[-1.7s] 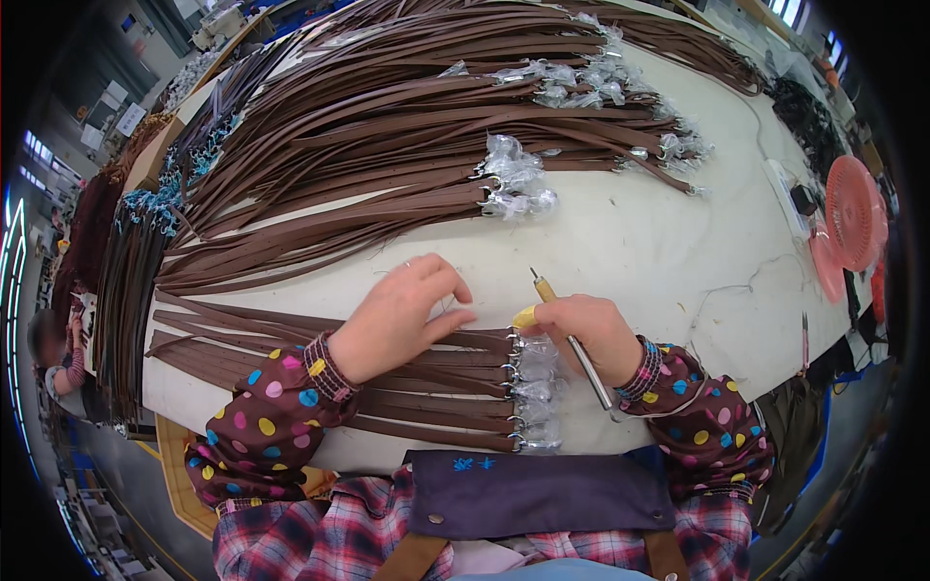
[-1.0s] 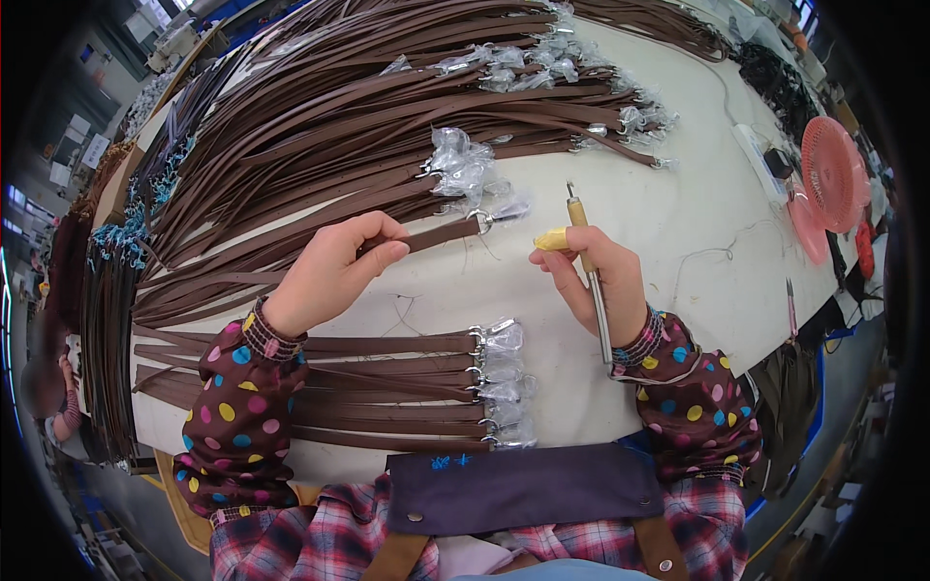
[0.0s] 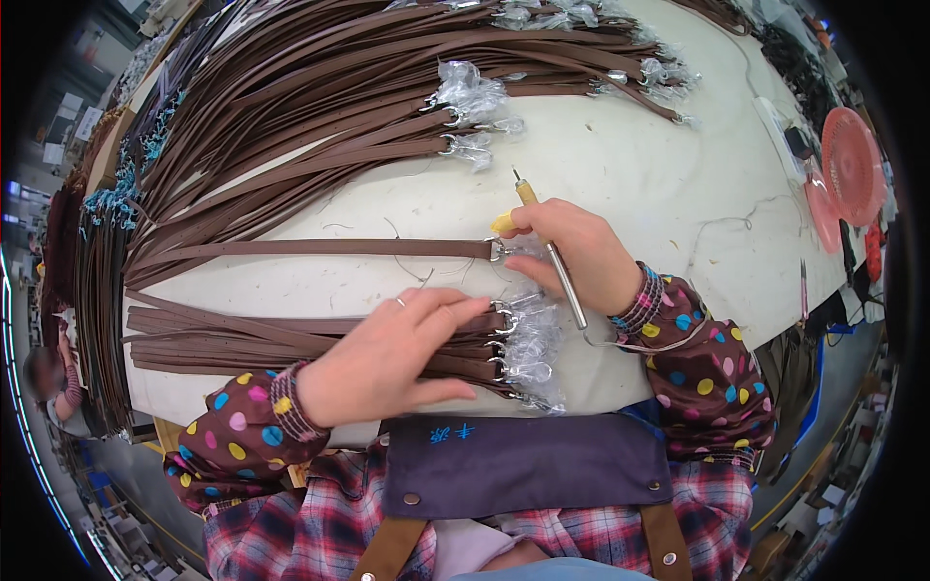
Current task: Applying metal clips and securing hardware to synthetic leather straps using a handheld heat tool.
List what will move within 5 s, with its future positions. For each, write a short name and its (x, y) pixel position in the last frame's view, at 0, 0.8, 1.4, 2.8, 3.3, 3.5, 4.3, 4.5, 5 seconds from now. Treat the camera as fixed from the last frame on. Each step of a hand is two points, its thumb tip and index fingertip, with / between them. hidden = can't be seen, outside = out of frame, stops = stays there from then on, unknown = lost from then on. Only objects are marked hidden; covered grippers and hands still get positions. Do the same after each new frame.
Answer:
corded metal heat tool: (552, 251) (542, 250) (549, 243) (524, 259) (518, 258) (522, 254) (560, 206) (556, 212) (552, 216)
brown leather strap with clip: (334, 247) (312, 276) (331, 265) stops
bundle of brown straps with clips: (327, 346) (367, 343) stops
left hand: (459, 373)/(483, 296) (428, 260)/(426, 245) (473, 266)/(465, 237) (469, 266)/(460, 246) (471, 265)/(462, 242) (472, 266)/(462, 244) (460, 248)/(444, 247) stops
right hand: (516, 260)/(510, 229) (511, 252)/(502, 225) (516, 248)/(510, 220) (497, 257)/(493, 239) (500, 251)/(491, 235) (496, 253)/(490, 239) (486, 232)/(493, 219) (484, 238)/(507, 223) (482, 242)/(507, 226)

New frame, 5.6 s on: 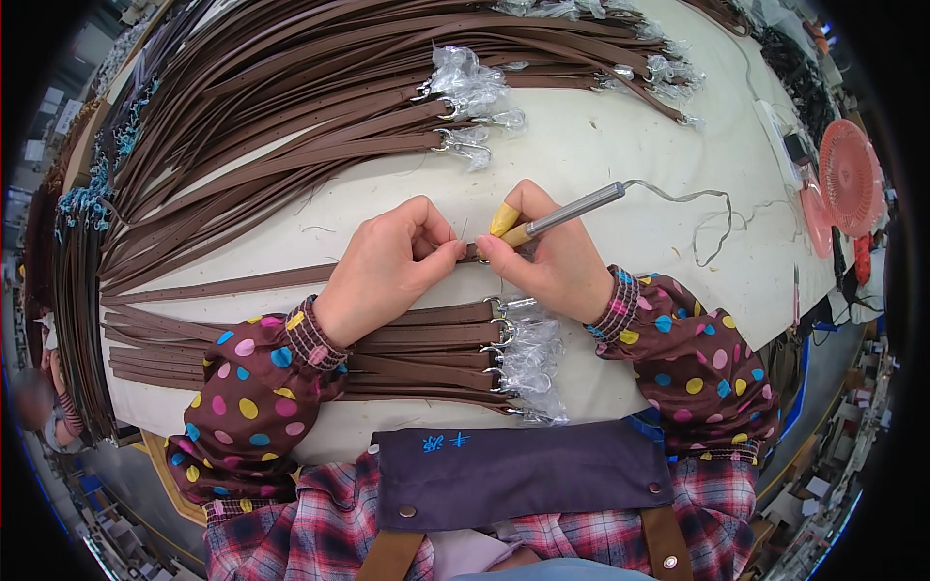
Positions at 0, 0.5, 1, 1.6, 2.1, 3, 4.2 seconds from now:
corded metal heat tool: (552, 218) (556, 216) (574, 203) (570, 209) (576, 209) (565, 211) (550, 210)
left hand: (457, 248)/(440, 248) (455, 243)/(438, 244) (474, 257)/(465, 238) (460, 241)/(446, 235) (468, 239)/(453, 235) (456, 231)/(443, 238) (451, 219)/(439, 230)
right hand: (479, 246)/(506, 228) (481, 240)/(508, 224) (501, 213)/(522, 203) (492, 223)/(515, 213) (501, 220)/(524, 211) (492, 226)/(515, 216) (479, 231)/(505, 220)

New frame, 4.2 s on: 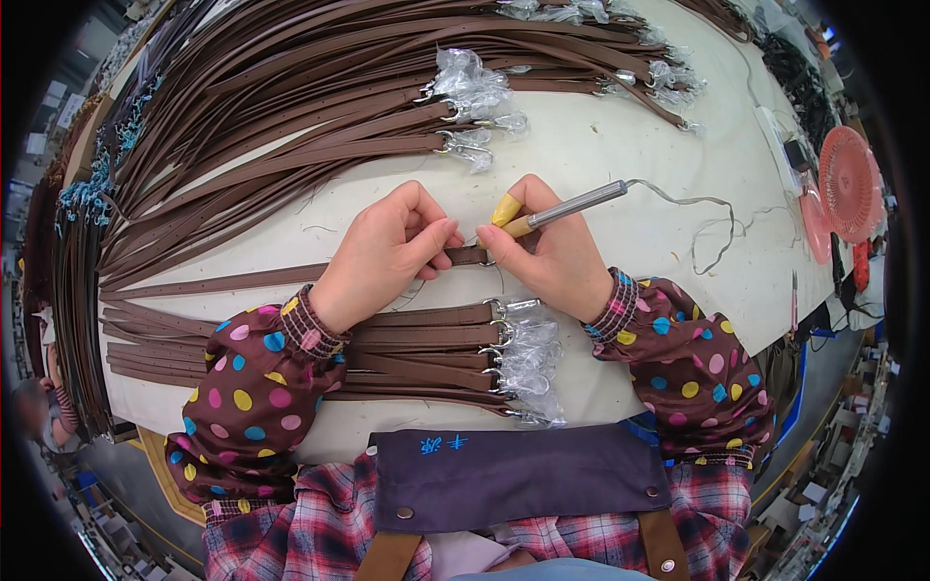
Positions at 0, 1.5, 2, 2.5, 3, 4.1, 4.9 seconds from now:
corded metal heat tool: (551, 214) (574, 210) (549, 215) (545, 217) (545, 217) (548, 210) (534, 252)
left hand: (452, 221)/(440, 231) (458, 249)/(451, 233) (454, 237)/(437, 235) stops
right hand: (480, 234)/(506, 223) (502, 218)/(523, 209) (477, 238)/(501, 224) (476, 240)/(500, 226) (476, 240)/(500, 225) (476, 230)/(502, 215) (493, 247)/(490, 223)

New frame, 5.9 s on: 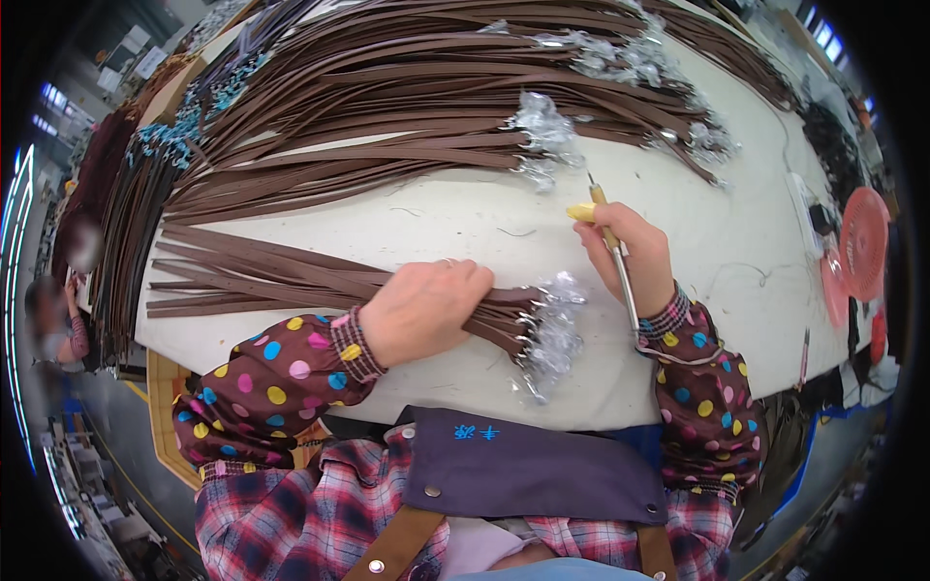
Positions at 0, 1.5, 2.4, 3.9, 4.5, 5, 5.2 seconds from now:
corded metal heat tool: (615, 254) (712, 213) (716, 191) (632, 195) (743, 199) (758, 181) (771, 180)
bundle of brown straps with clips: (356, 288) (455, 158) (565, 154) (546, 143) (438, 151) (512, 210) (499, 203)
left hand: (464, 314)/(475, 288) (273, 207)/(276, 178) (546, 200)/(554, 101) (524, 178)/(538, 127) (229, 208)/(232, 182) (311, 218)/(290, 123) (577, 303)/(608, 186)
right hand: (585, 228)/(587, 214) (686, 203)/(700, 161) (677, 184)/(703, 140) (584, 215)/(603, 149) (709, 179)/(718, 154) (726, 162)/(734, 128) (743, 162)/(757, 124)

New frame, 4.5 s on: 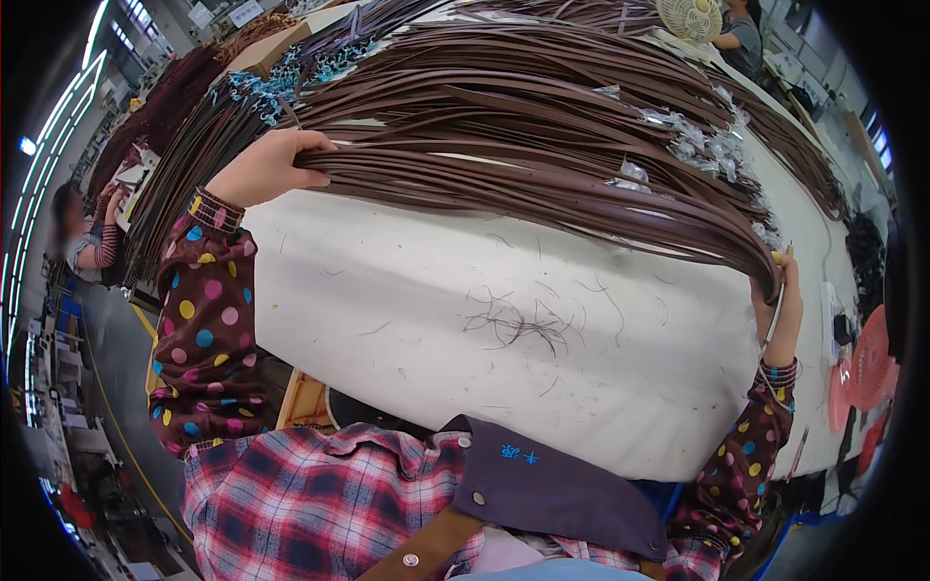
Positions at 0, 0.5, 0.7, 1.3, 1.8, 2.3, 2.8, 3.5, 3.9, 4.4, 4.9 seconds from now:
corded metal heat tool: (780, 295) (797, 281) (808, 281) (803, 306) (783, 234) (781, 163) (774, 313) (746, 315) (745, 311) (746, 308) (753, 312)
bundle of brown straps with clips: (552, 193) (582, 263) (572, 253) (608, 218) (627, 137) (598, 59) (583, 63) (595, 52) stops
clump of thread scraps: (519, 322) (519, 322) (519, 322) (519, 322) (519, 322) (519, 322) (519, 322) (519, 322) (399, 282) hidden hidden
left hand: (322, 180)/(330, 156) (410, 216)/(419, 120) (634, 358)/(695, 262) (511, 228)/(527, 194) (390, 87)/(392, 64) (484, 2)/outside (453, 42)/(462, 16) (607, 440)/(648, 414) (460, 269)/(461, 230) (270, 271)/(243, 247) (298, 236)/(294, 208)
right hand: (756, 272)/(769, 252) (774, 260)/(787, 231) (788, 262)/(806, 231) (776, 297)/(799, 263) (755, 230)/(774, 202) (760, 150)/(778, 120) (751, 295)/(777, 269) (728, 289)/(745, 265) (725, 290)/(745, 265) (730, 288)/(740, 265) (736, 294)/(751, 268)

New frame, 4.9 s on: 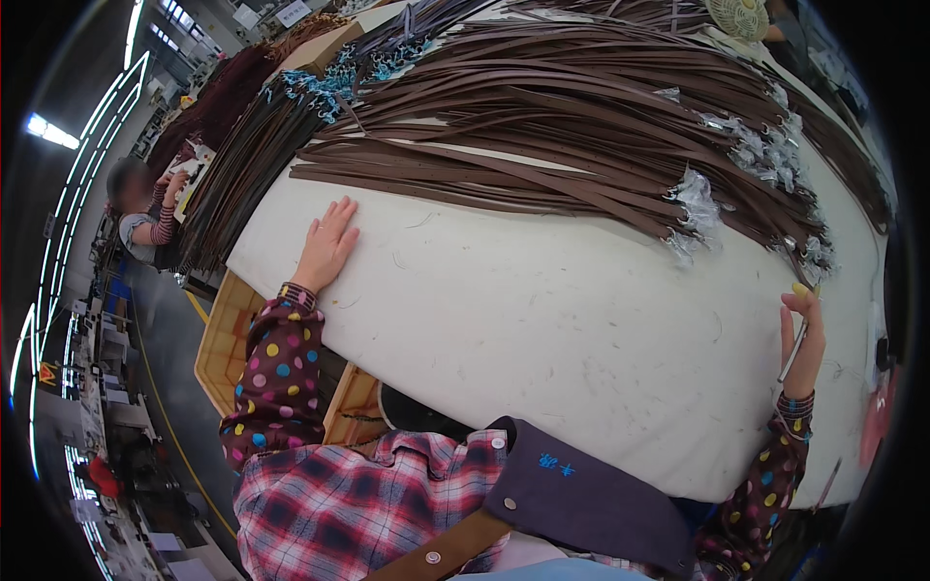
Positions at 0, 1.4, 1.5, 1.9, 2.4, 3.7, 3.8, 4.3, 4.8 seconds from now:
corded metal heat tool: (802, 331) (770, 332) (771, 336) (760, 349) (698, 339) (705, 361) (707, 359) (708, 354) (722, 350)
brown leather strap with clip: hidden (540, 194) (536, 192) (531, 264) (535, 263) (562, 288) (565, 287) (571, 290) (554, 291)
small bunch of brown straps: (501, 184) (501, 184) (501, 184) (501, 184) (501, 184) (522, 201) (525, 203) (551, 212) (557, 207)
left hand: (356, 232)/(352, 204) (568, 242)/(588, 221) (603, 231)/(620, 214) (613, 303)/(621, 290) (546, 288)/(578, 272) (582, 241)/(602, 232) (583, 246)/(605, 228) (630, 280)/(652, 243) (640, 341)/(645, 314)
right hand: (788, 311)/(803, 285) (756, 312)/(766, 304) (755, 314)/(764, 305) (741, 324)/(752, 309) (686, 330)/(688, 313) (689, 351)/(694, 332) (690, 349)/(695, 333) (690, 343)/(697, 324) (696, 336)/(709, 300)

